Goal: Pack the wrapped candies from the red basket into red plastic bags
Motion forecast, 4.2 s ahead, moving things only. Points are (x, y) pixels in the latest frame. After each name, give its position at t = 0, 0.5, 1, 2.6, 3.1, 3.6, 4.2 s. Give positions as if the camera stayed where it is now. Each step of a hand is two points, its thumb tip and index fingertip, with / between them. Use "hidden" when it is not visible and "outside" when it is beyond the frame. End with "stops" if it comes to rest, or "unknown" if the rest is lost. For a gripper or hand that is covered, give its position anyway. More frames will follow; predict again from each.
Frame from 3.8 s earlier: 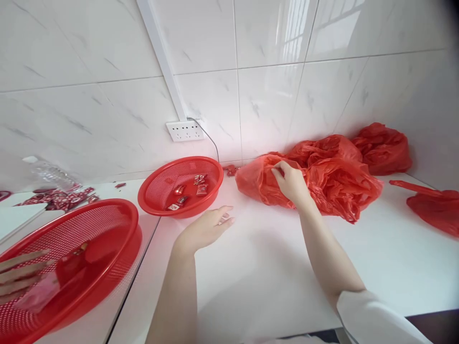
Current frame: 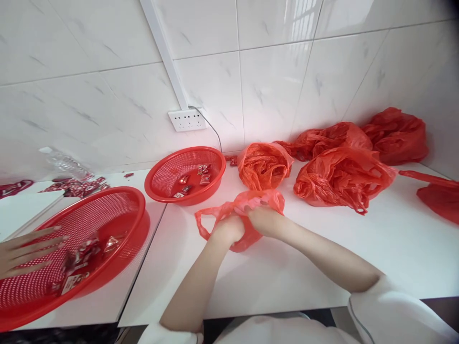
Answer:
red plastic bag: (242, 218) (242, 232) (237, 238) (240, 228) stops
red mesh basket: (185, 175) (185, 175) (185, 175) (208, 152) hidden hidden (216, 149)
dark red and gold candy: hidden hidden hidden hidden (238, 192) (240, 234) (240, 234)
left hand: (243, 226)/(240, 232) (221, 252)/(236, 241) (222, 244)/(231, 218) (221, 208)/(222, 198) unknown

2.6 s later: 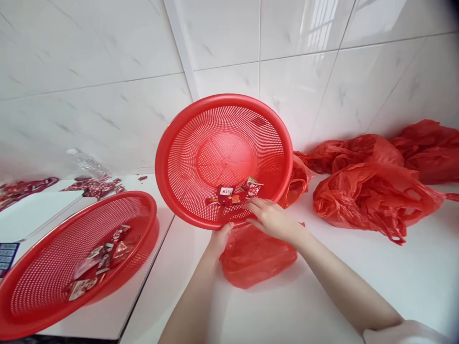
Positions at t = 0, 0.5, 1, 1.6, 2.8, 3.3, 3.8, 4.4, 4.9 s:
red mesh basket: (224, 161) hidden hidden (233, 159) (228, 159) (237, 160) (246, 162) (234, 161) (258, 160)
dark red and gold candy: hidden (251, 204) (255, 253) stops
long red and white candy packet: (252, 188) (252, 188) (252, 188) (261, 196) (262, 228) (270, 244) stops
small red and yellow candy: (212, 201) (212, 201) (212, 201) (212, 201) (212, 201) (232, 204) (247, 206) (260, 244) (260, 244)
small dark wrapped candy: hidden hidden hidden hidden hidden hidden hidden (240, 204) (248, 207)
right hand: (249, 217)/(243, 210) (252, 209)/(249, 208) (262, 214)/(251, 214) (259, 194)/(252, 192) (255, 216)/(262, 228) (244, 218)/(234, 202) (250, 206)/(243, 203) (249, 215)/(244, 212) (252, 211)/(243, 195)

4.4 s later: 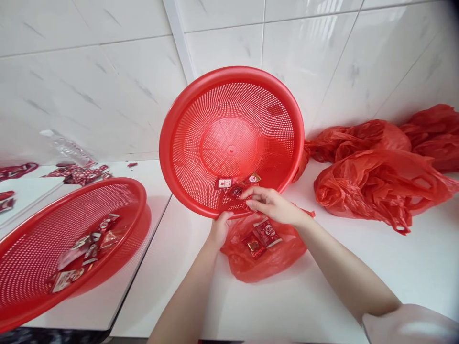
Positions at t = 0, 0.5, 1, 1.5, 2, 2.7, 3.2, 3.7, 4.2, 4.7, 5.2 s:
red mesh basket: (232, 143) (258, 143) (255, 151) (240, 149) (229, 145) (238, 148) (242, 145) (243, 146) (240, 146) (243, 146) (225, 120)
small dark wrapped candy: (237, 192) (246, 196) (250, 207) (243, 207) (247, 236) stops
red candy packet with black lettering: (253, 180) (253, 180) (253, 180) (253, 180) (253, 180) (260, 189) (259, 242) stops
small red wrapped candy: hidden hidden hidden (250, 189) (250, 189) (250, 189) (247, 189) (265, 204) (274, 233) (274, 233) hidden
red candy with white label: (224, 183) (224, 183) (224, 183) (224, 183) (224, 183) (224, 183) (224, 183) (224, 183) (239, 193) (254, 207) (258, 226)
left hand: (234, 212)/(239, 202) (241, 218)/(242, 209) (241, 217)/(244, 210) (233, 212)/(237, 204) (230, 210)/(234, 201) (234, 212)/(239, 202) (235, 213)/(238, 203) (235, 213)/(241, 205) (239, 214)/(244, 204) (235, 213)/(241, 205) (217, 206)/(217, 194)
right hand: (247, 204)/(241, 201) (250, 200)/(241, 183) (252, 190)/(243, 190) (251, 221)/(235, 205) (249, 208)/(240, 191) (255, 184)/(249, 186) (255, 190)/(253, 194) (259, 181)/(253, 187) (249, 199)/(244, 191) (254, 204)/(251, 211) (281, 167)/(274, 168)

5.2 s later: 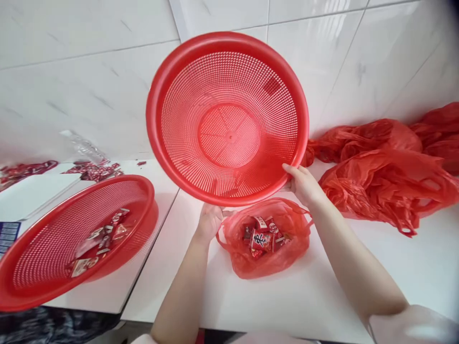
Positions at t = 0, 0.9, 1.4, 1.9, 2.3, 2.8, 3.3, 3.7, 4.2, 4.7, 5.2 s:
red plastic bag: (265, 241) (265, 241) (265, 241) (265, 241) (265, 241) (261, 253) (259, 231) (238, 213) (241, 215) (235, 218) (251, 216)
red mesh basket: (227, 120) (281, 86) (210, 128) (31, 306) (51, 263) (64, 247) stops
red mesh basket: (77, 242) (141, 201) (166, 180) (185, 172) (196, 167) stops
left hand: (220, 203)/(220, 192) (197, 197)/(194, 197) (208, 193)/(214, 196) unknown
right hand: (283, 165)/(276, 167) (309, 153)/(301, 150) (270, 174)/(262, 175) (152, 251)/(151, 264) (129, 242)/(130, 237) (270, 217)/(263, 197) (315, 168)/(311, 157) (275, 182)/(273, 162) (264, 186)/(249, 180) (259, 209)/(256, 211) (253, 178)/(251, 185)

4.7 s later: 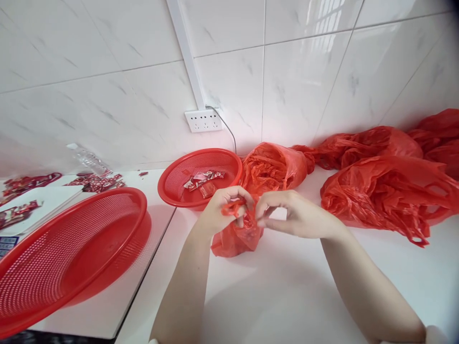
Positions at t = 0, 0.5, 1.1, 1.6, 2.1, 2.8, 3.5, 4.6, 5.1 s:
red plastic bag: (237, 231) (254, 228) (265, 222) (289, 227) (333, 268) outside stops
red plastic bag: hidden hidden hidden hidden hidden hidden (270, 166) (233, 213) (232, 226)
left hand: (247, 213)/(253, 209) (247, 206)/(257, 210) (231, 186)/(242, 182) (249, 204)/(244, 206) (239, 194)/(234, 198) (239, 199)/(237, 204) (271, 184)/(271, 175) (208, 202)/(217, 196) (188, 221)/(196, 233)
right hand: (262, 220)/(259, 222) (255, 188)/(253, 195) (321, 149)/(306, 178) (292, 181)/(298, 183) (326, 245)/(317, 246) (308, 183)/(300, 184) (277, 158)/(279, 161) (266, 202)/(265, 206) (273, 193)/(266, 198)

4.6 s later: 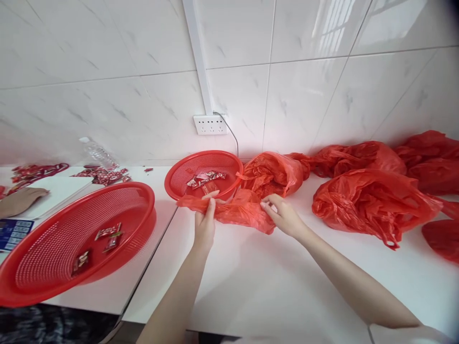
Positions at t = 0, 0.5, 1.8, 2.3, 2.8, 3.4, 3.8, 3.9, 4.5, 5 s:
red plastic bag: (233, 210) (233, 220) (235, 214) (224, 230) (240, 231) (247, 231) (242, 232) (240, 235) (236, 237) (238, 239)
left hand: (212, 200)/(219, 194) (195, 214)/(201, 225) (228, 233)/(229, 206) (209, 247)/(202, 238) (237, 248)/(244, 248) (232, 249)/(227, 240) (234, 236)/(226, 243) (234, 239)/(228, 241) (211, 208)/(215, 212) (201, 210)/(202, 206)
right hand: (262, 202)/(261, 206) (268, 195)/(262, 198) (256, 239)/(241, 235) (222, 219)/(215, 221) unknown

